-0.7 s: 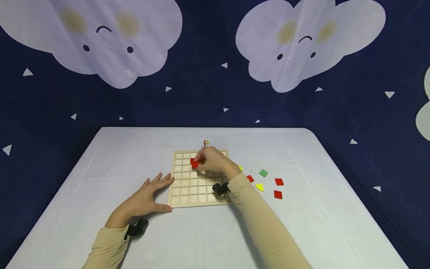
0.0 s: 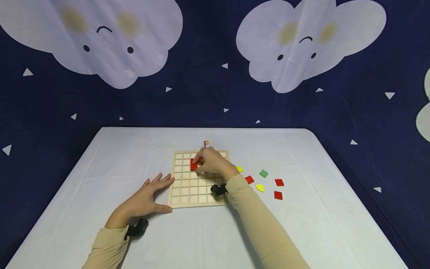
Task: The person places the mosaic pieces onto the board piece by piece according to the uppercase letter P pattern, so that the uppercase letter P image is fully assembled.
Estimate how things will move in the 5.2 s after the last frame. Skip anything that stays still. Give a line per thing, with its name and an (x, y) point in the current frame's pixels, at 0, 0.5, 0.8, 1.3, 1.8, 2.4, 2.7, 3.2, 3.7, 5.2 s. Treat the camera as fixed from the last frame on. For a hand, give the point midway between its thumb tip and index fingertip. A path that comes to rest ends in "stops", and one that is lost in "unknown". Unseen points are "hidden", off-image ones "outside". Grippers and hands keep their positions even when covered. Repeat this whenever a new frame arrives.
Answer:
red square tile: (249, 179) (249, 179) (249, 179) (249, 179) (249, 179) (249, 180) (249, 179) (248, 179) (248, 179) (209, 170)
right hand: (195, 169) (194, 169) (197, 164) (225, 157) (244, 171) (251, 180) (250, 180) (251, 180) (252, 180) (213, 172)

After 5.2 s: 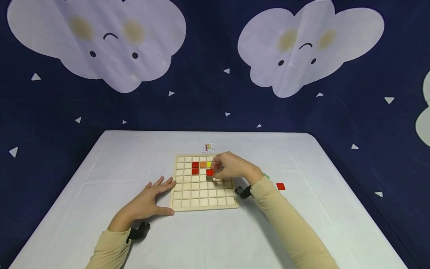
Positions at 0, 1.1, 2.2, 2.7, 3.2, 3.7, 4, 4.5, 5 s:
red square tile: (210, 173) (196, 178) stops
right hand: (214, 175) (200, 180) (198, 180) (203, 175) (234, 171) (275, 177) (283, 182) (284, 188) (283, 188)

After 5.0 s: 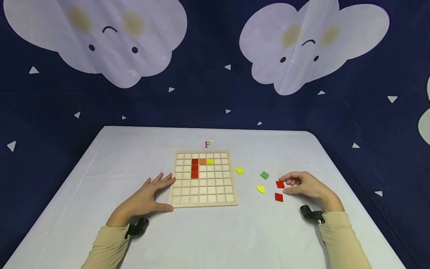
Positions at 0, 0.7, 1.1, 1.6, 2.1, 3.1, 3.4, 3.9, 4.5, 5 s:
red square tile: (280, 185) (280, 184) (283, 183) (271, 171) (250, 168) (209, 170) (201, 173) (196, 177) (195, 182) (194, 182)
right hand: (283, 187) (283, 186) (285, 184) (273, 174) (252, 170) (211, 173) (203, 175) (198, 180) (197, 185) (197, 185)

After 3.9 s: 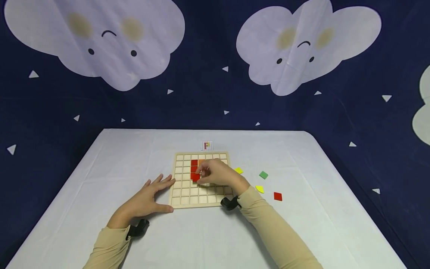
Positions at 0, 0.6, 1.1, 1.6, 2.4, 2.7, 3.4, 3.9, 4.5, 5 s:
right hand: (198, 180) (196, 185) (197, 185) (196, 185) (199, 184) (213, 180) (268, 188) (275, 193) (276, 196) (278, 197)

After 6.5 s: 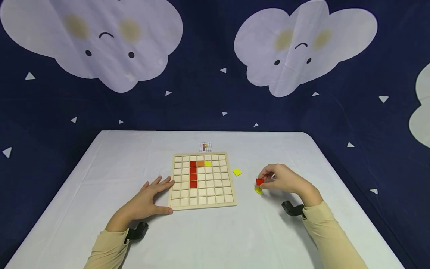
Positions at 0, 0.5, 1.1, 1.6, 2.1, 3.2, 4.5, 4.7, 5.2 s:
red square tile: (260, 182) (245, 177) (228, 176) (215, 180) (201, 188) (193, 192) stops
right hand: (261, 184) (246, 180) (229, 179) (216, 183) (203, 190) (194, 195) (247, 169) (256, 170) (264, 176)

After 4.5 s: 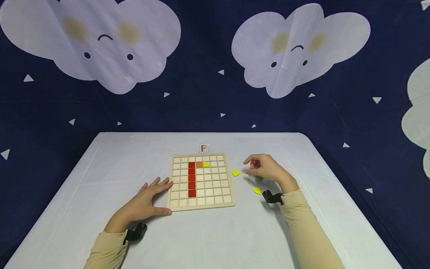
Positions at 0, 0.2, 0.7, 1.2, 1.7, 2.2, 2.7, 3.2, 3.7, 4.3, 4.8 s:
green square tile: (260, 178) (260, 178) (260, 178) (260, 176) (259, 175) (258, 175) (256, 174) (244, 171) (228, 170) (212, 172) (204, 175)
right hand: (246, 170) (254, 170) (262, 176) (261, 176) (261, 177) (260, 176) (258, 176) (246, 172) (230, 173) (214, 174) (206, 178)

